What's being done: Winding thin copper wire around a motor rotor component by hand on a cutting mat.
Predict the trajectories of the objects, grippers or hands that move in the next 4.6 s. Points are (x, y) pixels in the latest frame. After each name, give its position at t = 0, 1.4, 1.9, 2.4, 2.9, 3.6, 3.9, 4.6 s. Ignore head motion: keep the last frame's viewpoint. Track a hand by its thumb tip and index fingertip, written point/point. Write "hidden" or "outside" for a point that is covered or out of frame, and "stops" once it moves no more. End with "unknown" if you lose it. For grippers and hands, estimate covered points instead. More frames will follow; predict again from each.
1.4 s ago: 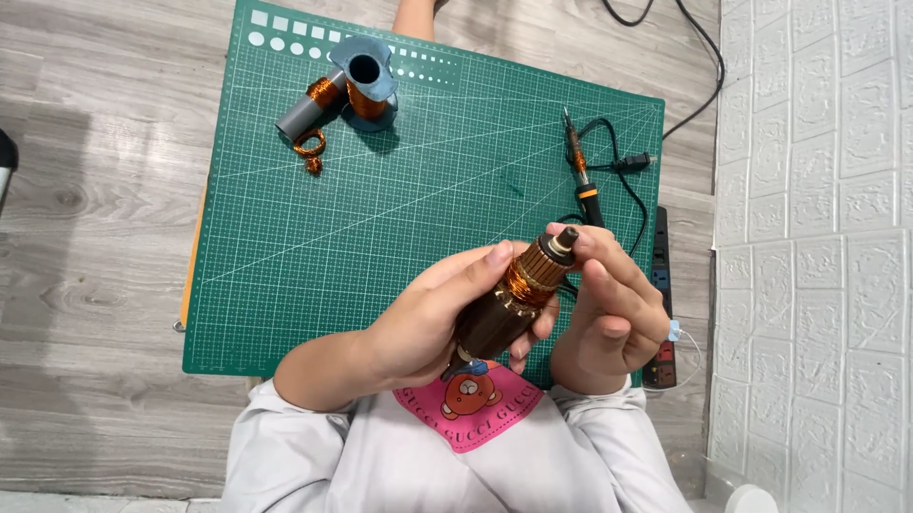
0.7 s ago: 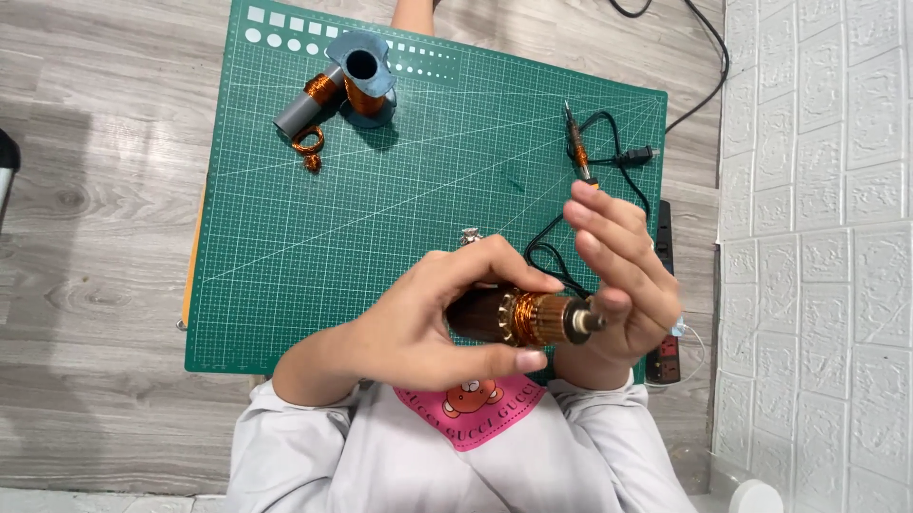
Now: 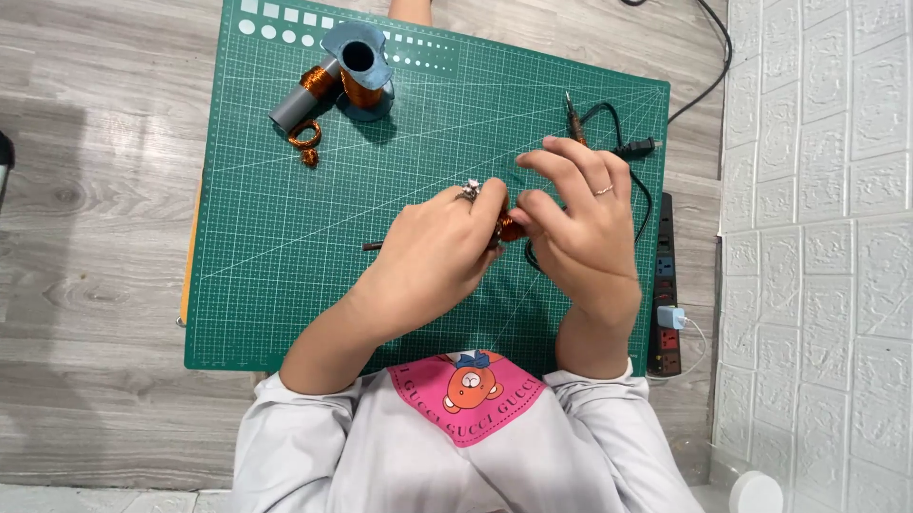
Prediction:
motor rotor with copper windings: (492, 231) (444, 136) (429, 152) (455, 197) (485, 228) (494, 245) (481, 225) (483, 246)
left hand: (489, 242)/(493, 204) (451, 136)/(456, 107) (471, 156)/(431, 118) (490, 242)/(466, 170) (502, 269)/(509, 203) (508, 282)/(515, 228) (504, 232)/(504, 198) (510, 269)/(513, 222)
right hand: (502, 206)/(523, 203) (614, 376)/(556, 377) (658, 310)/(594, 351) (702, 292)/(636, 334) (686, 277)/(625, 314) (531, 267)/(541, 247) (531, 269)/(540, 276) (530, 291)/(530, 293)

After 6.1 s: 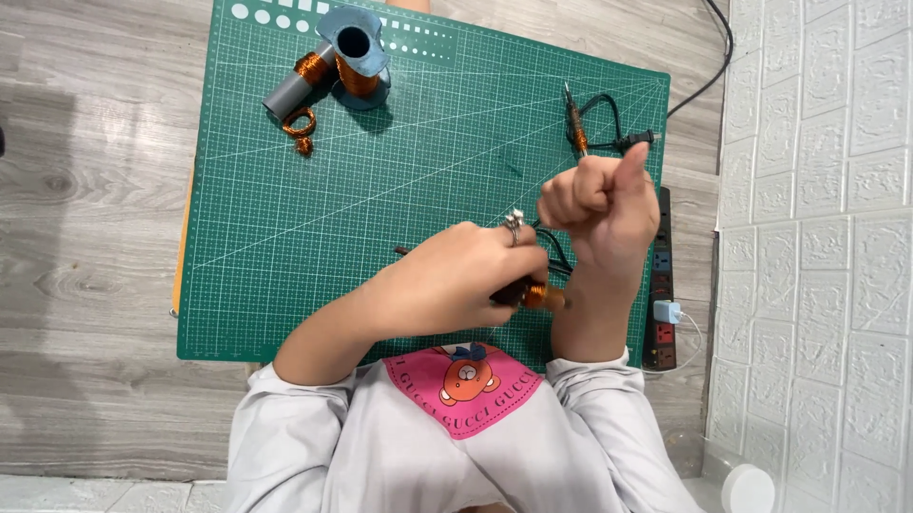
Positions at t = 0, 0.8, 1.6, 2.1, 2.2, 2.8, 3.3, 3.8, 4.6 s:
motor rotor with copper windings: (509, 291) (503, 210) (496, 259) (513, 338) (509, 335) (486, 209) (459, 217) (443, 237) (457, 236)
left hand: (504, 299)/(528, 280) (521, 227)/(524, 176) (520, 309)/(506, 237) (513, 382)/(542, 333) (504, 362)/(536, 322) (502, 229)/(500, 179) (502, 227)/(477, 180) (499, 238)/(455, 202) (497, 228)/(470, 204)
right hand: (656, 148)/(610, 213) (613, 368)/(555, 345) (729, 396)/(610, 389) (749, 250)/(672, 332) (723, 242)/(653, 320) (591, 363)/(531, 344) (605, 385)/(523, 386) (738, 385)/(620, 400) (765, 266)/(684, 343)

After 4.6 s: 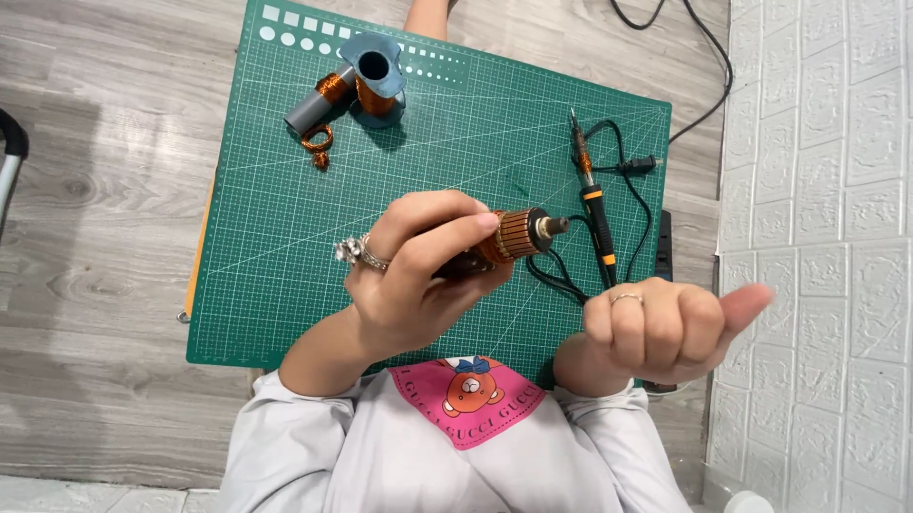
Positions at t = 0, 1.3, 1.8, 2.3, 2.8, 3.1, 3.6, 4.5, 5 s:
motor rotor with copper windings: (474, 252) (434, 259) (422, 231) (506, 247) (492, 258) (503, 280) (479, 249) (526, 233) (472, 161)
left hand: (510, 246)/(488, 223) (488, 283)/(461, 227) (450, 273)/(440, 200) (495, 251)/(506, 236) (502, 259)/(506, 244) (519, 281)/(524, 256) (500, 254)/(496, 225) (523, 237)/(533, 217) (511, 172)/(491, 132)
right hand: (768, 290)/(691, 363) (727, 206)/(676, 288) (633, 164)/(618, 248) (611, 223)/(587, 266) (674, 358)/(595, 349) (525, 436)/(505, 399) (601, 432)/(555, 404) (643, 179)/(590, 233) (469, 310)/(480, 303)

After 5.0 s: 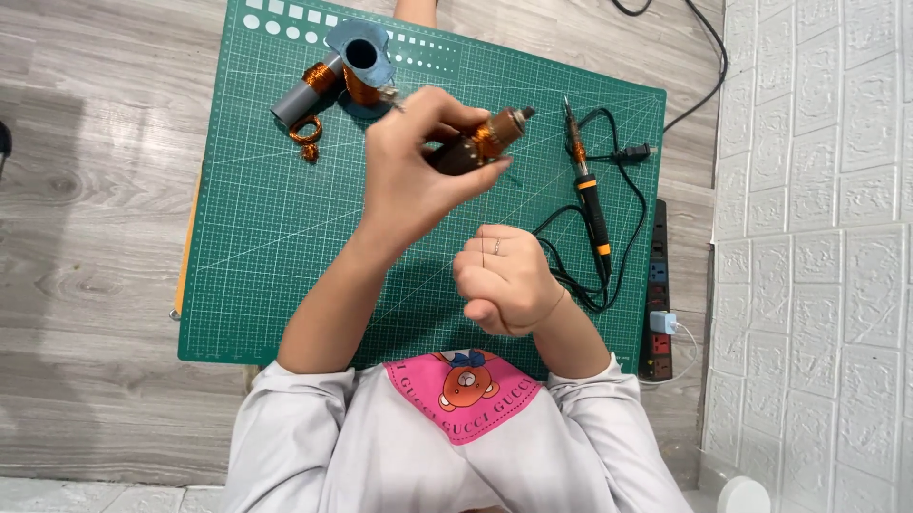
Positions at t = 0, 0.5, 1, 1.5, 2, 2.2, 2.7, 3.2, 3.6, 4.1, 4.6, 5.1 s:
motor rotor with copper windings: (462, 154) (448, 171) (478, 187) (469, 179) (428, 172) (371, 142) (473, 218) (486, 236) (483, 278) (503, 258) (534, 239) (560, 233)
left hand: (503, 165)/(481, 124) (493, 191)/(459, 143) (493, 198)/(491, 166) (503, 192)/(490, 166) (470, 184)/(449, 148) (411, 142)/(377, 104) (493, 231)/(496, 208) (509, 243)/(502, 217) (520, 284)/(504, 259) (539, 309)/(515, 234) (558, 272)/(547, 230) (594, 281)/(572, 182)
right hand: (460, 307)/(473, 299) (552, 346)/(533, 328) (717, 393)/(631, 353) (748, 351)/(729, 288) (677, 146)/(621, 90) (500, 280)/(405, 227) (508, 268)/(558, 208) (504, 296)/(502, 302) (534, 298)/(543, 316) (533, 264)/(536, 208) (557, 257)/(569, 213) (596, 248)/(628, 203)

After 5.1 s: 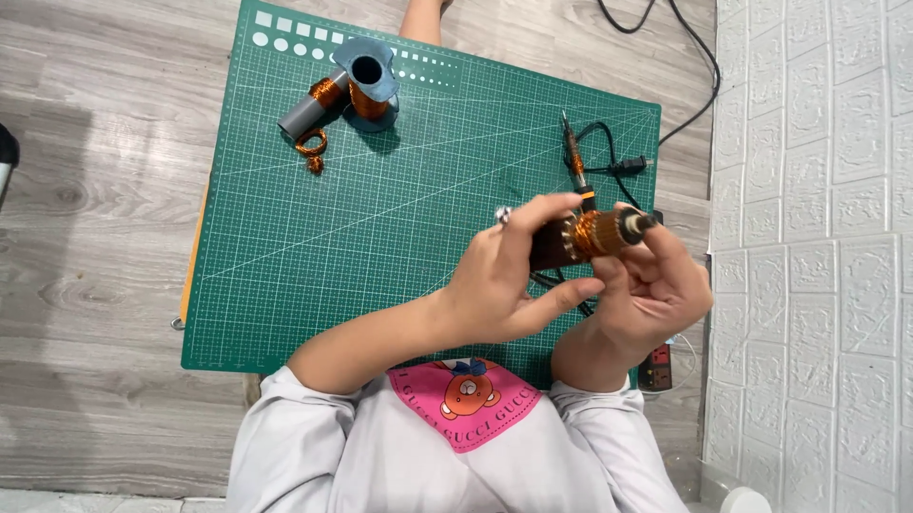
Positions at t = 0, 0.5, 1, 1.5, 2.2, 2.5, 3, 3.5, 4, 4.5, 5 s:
motor rotor with copper windings: (562, 239) (558, 235) (545, 222) (553, 200) (552, 232) (543, 247) (556, 283) (560, 270) (552, 227) (538, 227) (523, 246)
left hand: (596, 285)/(574, 190) (573, 255)/(585, 187) (533, 215)/(538, 193) (556, 214)/(564, 187) (548, 260)/(551, 200) (544, 276)/(550, 232) (545, 287)/(565, 280) (543, 245)/(592, 243) (567, 236)/(571, 216) (542, 216)/(552, 236) (541, 225)/(544, 266)
right hand: (597, 254)/(628, 210) (591, 242)/(633, 202) (574, 217)/(559, 169) (556, 220)/(568, 174) (563, 261)/(586, 204) (585, 281)/(577, 212) (618, 317)/(583, 253) (626, 295)/(585, 228) (557, 254)/(585, 201) (585, 244)/(568, 189) (548, 255)/(545, 236)

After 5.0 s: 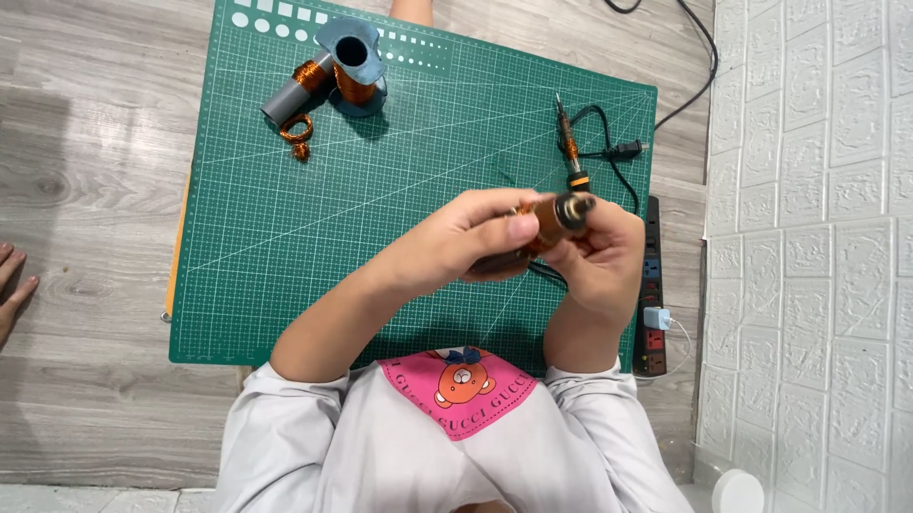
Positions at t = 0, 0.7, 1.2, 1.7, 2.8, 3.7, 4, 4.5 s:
motor rotor with copper windings: (518, 238) (514, 259) (518, 280) (517, 317) (492, 170) (490, 197) (496, 206) (507, 243)
left hand: (536, 216)/(539, 258) (532, 237)/(528, 282) (536, 286)/(523, 309) (530, 359)/(503, 308) (537, 177)/(485, 153) (532, 228)/(511, 197) (534, 231)/(532, 220) (521, 234)/(524, 263)
right hand: (544, 246)/(541, 227) (568, 254)/(579, 258) (559, 286)/(575, 284) (529, 284)/(567, 274) (535, 224)/(557, 262) (566, 229)/(593, 258) (565, 223)/(580, 260) (564, 244)/(581, 266)

